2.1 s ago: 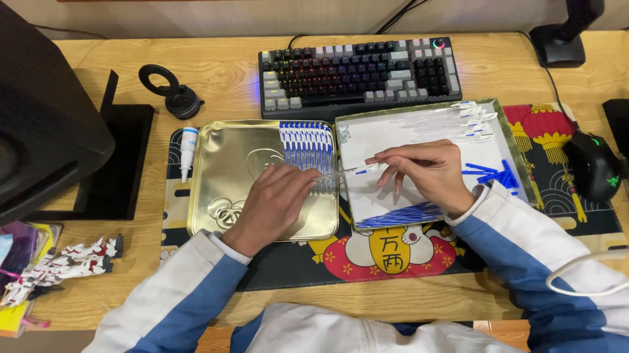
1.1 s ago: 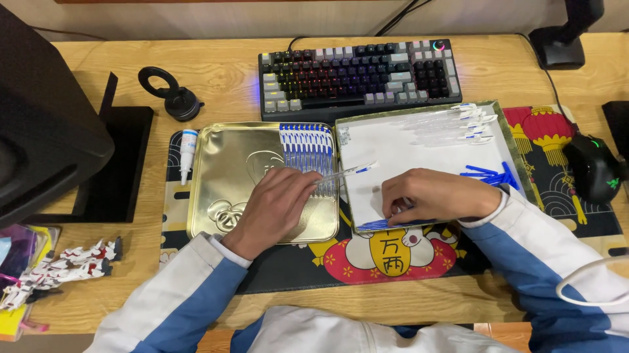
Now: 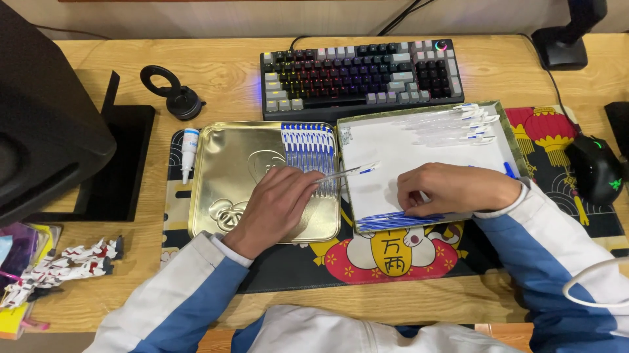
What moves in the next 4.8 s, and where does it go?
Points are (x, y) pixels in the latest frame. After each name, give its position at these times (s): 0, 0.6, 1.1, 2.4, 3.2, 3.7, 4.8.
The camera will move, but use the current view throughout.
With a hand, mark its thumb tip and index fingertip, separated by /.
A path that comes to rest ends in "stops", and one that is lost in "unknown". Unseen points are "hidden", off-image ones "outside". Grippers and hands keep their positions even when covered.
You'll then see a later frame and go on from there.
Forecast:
clear pen barrel with white clip: (346, 173) (347, 172) (347, 172) (347, 172) (342, 172) (340, 171) (357, 184)
thin blue ink refill: hidden (423, 141) (427, 136) (436, 143) (368, 162) (332, 174) hidden
blue pen plunger: hidden hidden hidden hidden hidden (485, 192) (414, 181)
right hand: (407, 215)/(409, 213) (422, 125)/(422, 125) (422, 120)/(425, 122) (412, 149)/(394, 162) (391, 199)/(382, 191) (475, 215)/(468, 203) (399, 188)/(393, 178)

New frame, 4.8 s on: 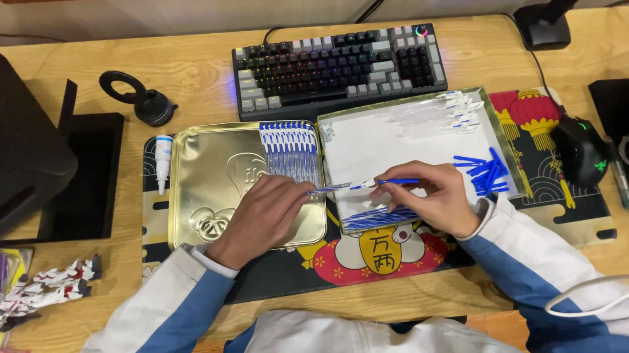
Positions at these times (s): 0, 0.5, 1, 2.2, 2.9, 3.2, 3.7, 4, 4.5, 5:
clear pen barrel with white clip: (340, 187) (337, 187) (340, 189) (339, 193) (339, 191) (339, 195) (346, 208) (347, 206) (352, 207) (354, 208)
blue pen plunger: (398, 181) (395, 184) (396, 182) (395, 188) (381, 188) (377, 196) (389, 210) hidden hidden hidden
left hand: (305, 199)/(315, 188) (303, 200)/(315, 190) (302, 200)/(316, 188) (300, 202)/(316, 191) (298, 197)/(313, 187) (297, 200)/(312, 189) (305, 210)/(322, 197) (305, 209)/(323, 197) (311, 214)/(329, 199) (314, 216)/(331, 200)
right hand: (383, 190)/(377, 179) (381, 190)/(374, 182) (384, 185)/(377, 178) (400, 198)/(376, 190) (390, 191)/(361, 176) (388, 197)/(359, 182) (396, 207)/(357, 197) (392, 209)/(368, 202) (373, 216)/(362, 201) (364, 214)/(360, 204)

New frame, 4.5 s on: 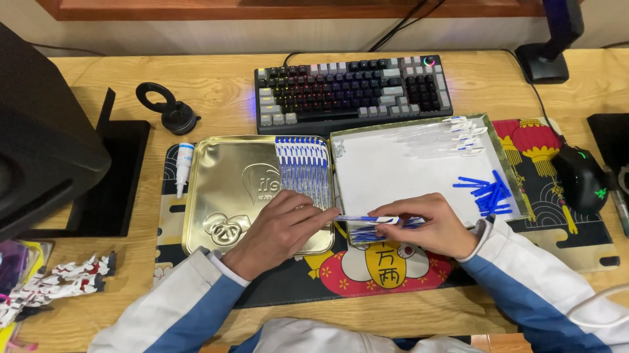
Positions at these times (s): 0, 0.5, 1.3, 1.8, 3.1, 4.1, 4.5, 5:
clear pen barrel with white clip: (362, 219) (364, 219) (364, 218) (361, 205) (278, 173) (278, 165) stops
clear pen barrel with white clip: hidden hidden hidden hidden hidden hidden (437, 160) (390, 182)
left hand: (323, 223)/(341, 210) (326, 225)/(342, 210) (326, 224)/(340, 211) (327, 222)/(340, 206) (282, 194)/(275, 171) (287, 187)/(282, 158) (286, 186)/(293, 164) (286, 188)/(296, 173)
right hand: (382, 228)/(372, 213) (373, 226)/(369, 216) (380, 229)/(370, 217) (378, 217)/(368, 198) (406, 177)/(392, 172) (430, 162)/(423, 155) (421, 162)/(417, 163) (393, 175)/(389, 166)

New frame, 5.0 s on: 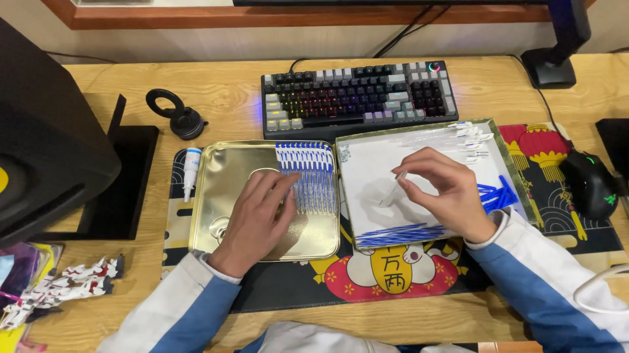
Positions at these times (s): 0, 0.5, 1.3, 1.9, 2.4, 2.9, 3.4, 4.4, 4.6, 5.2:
clear pen barrel with white clip: (395, 188) (340, 204) (353, 195) (356, 201) (354, 197) (355, 199) (348, 188) (336, 175) (338, 175) (336, 180)
left hand: (292, 194)/(302, 179) (315, 214)/(329, 190) (318, 211)/(326, 201) (317, 213)/(327, 204) (318, 213)/(324, 205) (316, 212)/(326, 203) (312, 207)/(319, 196) (302, 196)/(309, 186) stops
right hand: (398, 181)/(394, 172) (355, 210)/(354, 200) (358, 191)/(345, 157) (358, 185)/(346, 163) (370, 179)/(363, 173) (359, 181)/(361, 181) (361, 188)/(365, 177) (381, 153)/(373, 150) (375, 160)/(367, 156) (373, 165)/(369, 164)

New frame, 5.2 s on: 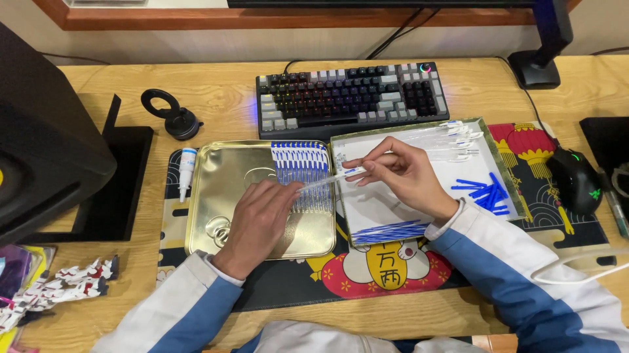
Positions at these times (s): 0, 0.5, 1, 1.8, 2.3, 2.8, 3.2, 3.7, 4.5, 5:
thin blue ink refill: hidden hidden hidden hidden hidden (374, 220) (384, 207) (413, 165) (372, 167) (320, 186)
right hand: (365, 164)/(362, 163) (371, 159)/(368, 158) (372, 156)/(367, 159) (366, 160)/(366, 159) (355, 189)/(344, 153) (365, 230)/(363, 224) (366, 219)/(366, 217) (394, 167)/(394, 160) (383, 189)/(368, 158) (474, 216)/(465, 198)

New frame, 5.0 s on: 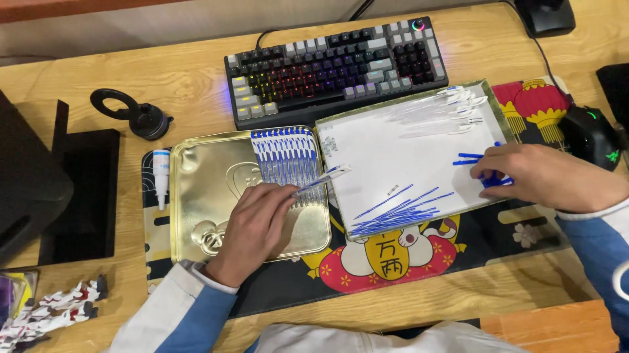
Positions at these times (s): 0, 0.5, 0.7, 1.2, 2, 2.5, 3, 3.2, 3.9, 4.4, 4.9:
clear pen barrel with white clip: (317, 182) (320, 184) (320, 180) (323, 183) (317, 178) (320, 176) (324, 182) (324, 183) (327, 195) (335, 198) (339, 199)
blue pen plunger: hidden hidden hidden (479, 169) (387, 155) (373, 158) (374, 165) (375, 165) (369, 186) (375, 188) hidden
left hand: (292, 205)/(295, 189) (292, 205)/(297, 189) (292, 204)/(295, 188) (292, 204)/(298, 190) (284, 197)/(289, 186) (284, 198)/(289, 186) (285, 199)/(292, 188) (287, 201)/(295, 190) (290, 206)/(299, 196) (294, 211)/(305, 200) (297, 216)/(308, 204)
right hand: (486, 197)/(475, 177) (496, 188)/(484, 181) (493, 177)/(475, 159) (488, 177)/(478, 169) (380, 161)/(372, 158) (371, 159)/(359, 160) (363, 170)/(351, 161) (363, 169)/(367, 169) (377, 186)/(339, 189) (347, 209)/(329, 194) (342, 208)/(326, 214)

